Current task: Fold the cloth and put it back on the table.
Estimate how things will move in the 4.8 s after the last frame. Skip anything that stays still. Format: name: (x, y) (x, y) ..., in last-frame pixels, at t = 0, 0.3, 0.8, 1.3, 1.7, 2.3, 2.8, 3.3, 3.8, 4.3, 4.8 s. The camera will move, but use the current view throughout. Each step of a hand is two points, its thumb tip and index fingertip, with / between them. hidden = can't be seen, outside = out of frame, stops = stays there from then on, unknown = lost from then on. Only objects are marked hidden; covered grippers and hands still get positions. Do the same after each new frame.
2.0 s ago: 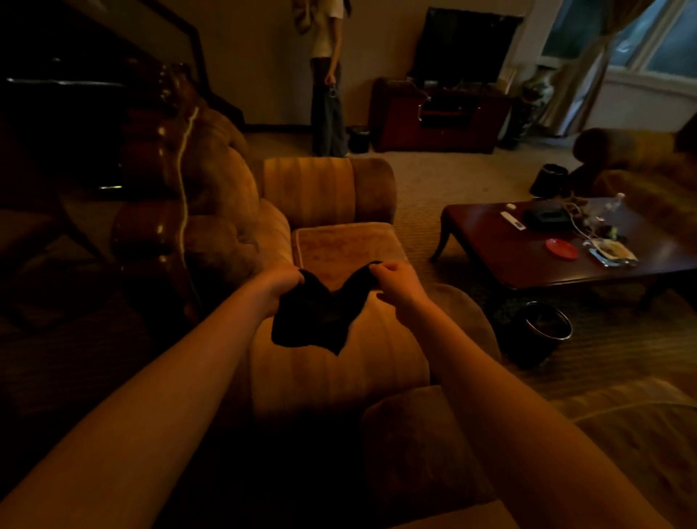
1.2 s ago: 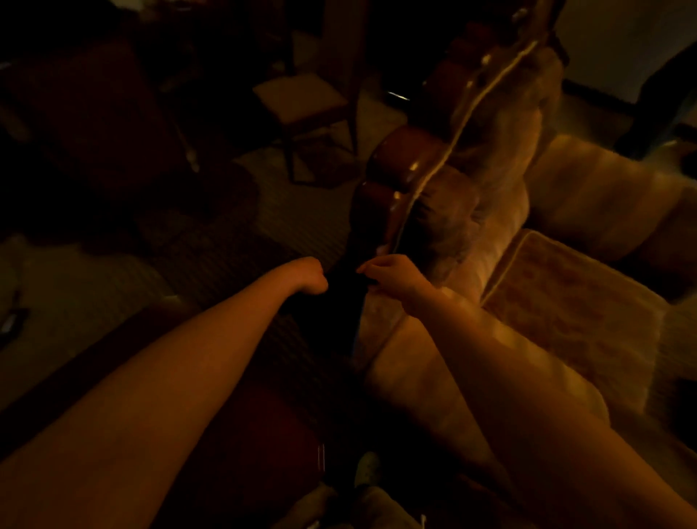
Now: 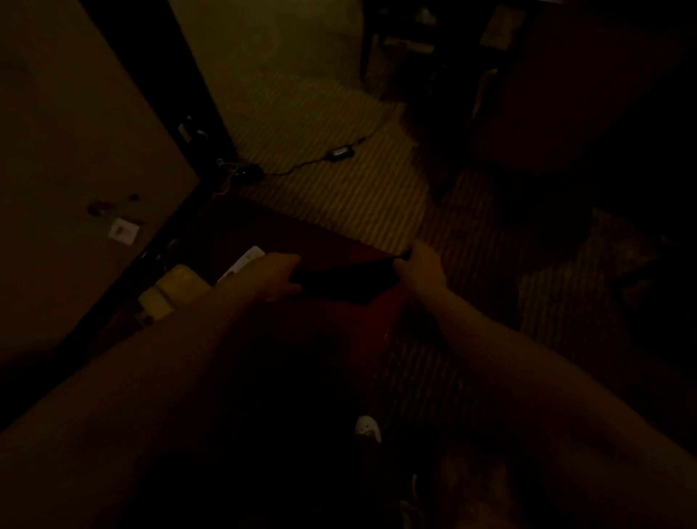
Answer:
dark navy cloth: (348, 280) (319, 286) (306, 297) (282, 259) (339, 276) (333, 248) (349, 271) (360, 296) (348, 309) (349, 292) (352, 279)
left hand: (299, 281)/(299, 264) (270, 283)/(271, 270) (237, 296)/(232, 284) (240, 288)/(227, 282) (328, 336)/(320, 339) (307, 313)/(310, 313) (359, 341)/(350, 330) (333, 353)/(329, 351) (341, 350)/(334, 371) (339, 316)/(338, 321) (341, 275)/(337, 281)
right hand: (400, 258)/(404, 257) (384, 255)/(388, 254) (349, 242)/(347, 249) (314, 195)/(311, 195) (370, 226)/(367, 230) (322, 183)/(319, 187) (380, 218)/(378, 220) (362, 242)/(358, 243) (349, 275)/(340, 273) (349, 299)/(350, 302) (346, 278)/(346, 278)

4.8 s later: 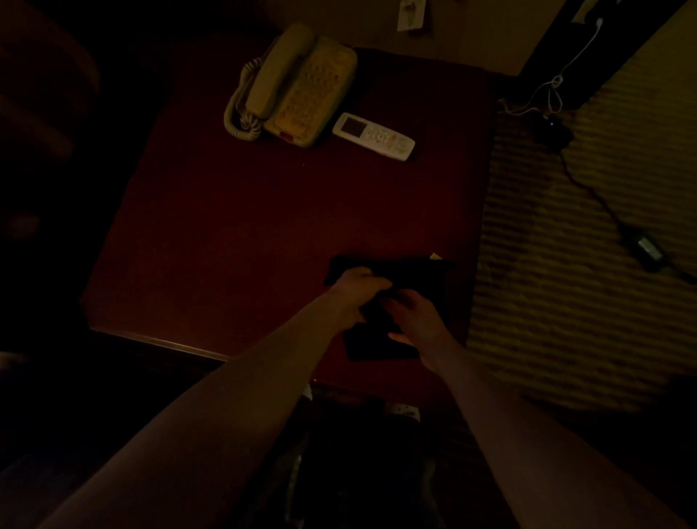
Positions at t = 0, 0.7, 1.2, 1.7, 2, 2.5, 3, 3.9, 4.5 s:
dark navy cloth: (388, 305) (404, 299) (401, 300) (397, 285) (350, 297) (331, 304) (332, 304) (331, 304) (327, 316)
left hand: (391, 283)/(385, 280) (367, 305)/(350, 291) (369, 331)/(370, 334) (360, 302)/(367, 294) (265, 310)/(261, 296) (245, 303)/(243, 305) (249, 318)/(234, 308) (234, 307)/(233, 299) (233, 318)/(204, 298)
right hand: (383, 293)/(382, 293) (447, 309)/(458, 303) (435, 314)/(454, 312) (377, 281)/(365, 291) (408, 311)/(409, 305) (401, 316)/(417, 315) (405, 328)/(412, 317) (414, 305)/(420, 297) (410, 316)/(419, 311)

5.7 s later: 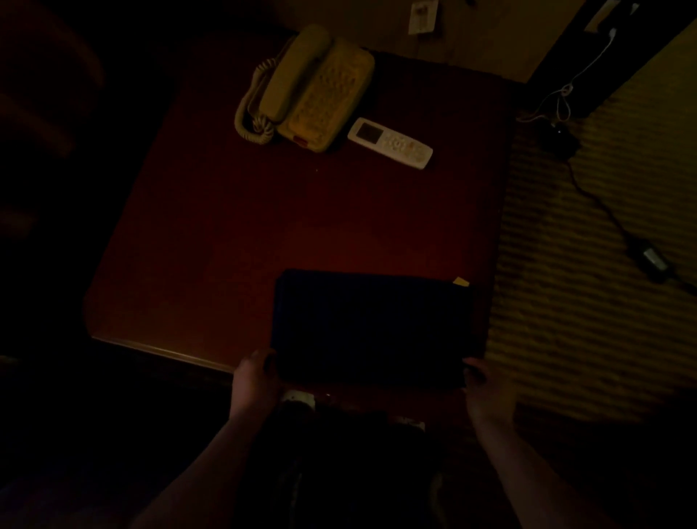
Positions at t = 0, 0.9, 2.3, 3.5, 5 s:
dark navy cloth: (371, 330) (371, 330) (434, 331) (449, 346) (431, 339)
left hand: (268, 363)/(274, 352) (293, 303)/(264, 306) (428, 299)/(393, 271) (414, 376)/(426, 349) (388, 383)/(391, 374)
right hand: (466, 369)/(461, 360) (464, 363)/(463, 354) (478, 374)/(480, 396) (495, 359)/(495, 345) (464, 377)/(474, 367)

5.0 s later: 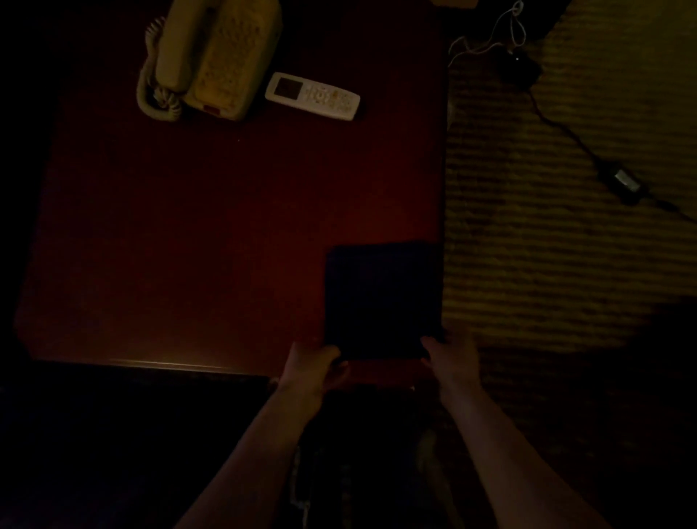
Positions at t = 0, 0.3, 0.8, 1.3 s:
dark navy cloth: (383, 301) (382, 312) (377, 294) (377, 318)
left hand: (341, 353)/(345, 344) (331, 353)/(334, 351) (330, 282)/(311, 283) (332, 313)/(317, 312)
right hand: (422, 334)/(433, 322) (420, 336)/(429, 333) (417, 280)/(436, 282) (411, 330)/(434, 320)

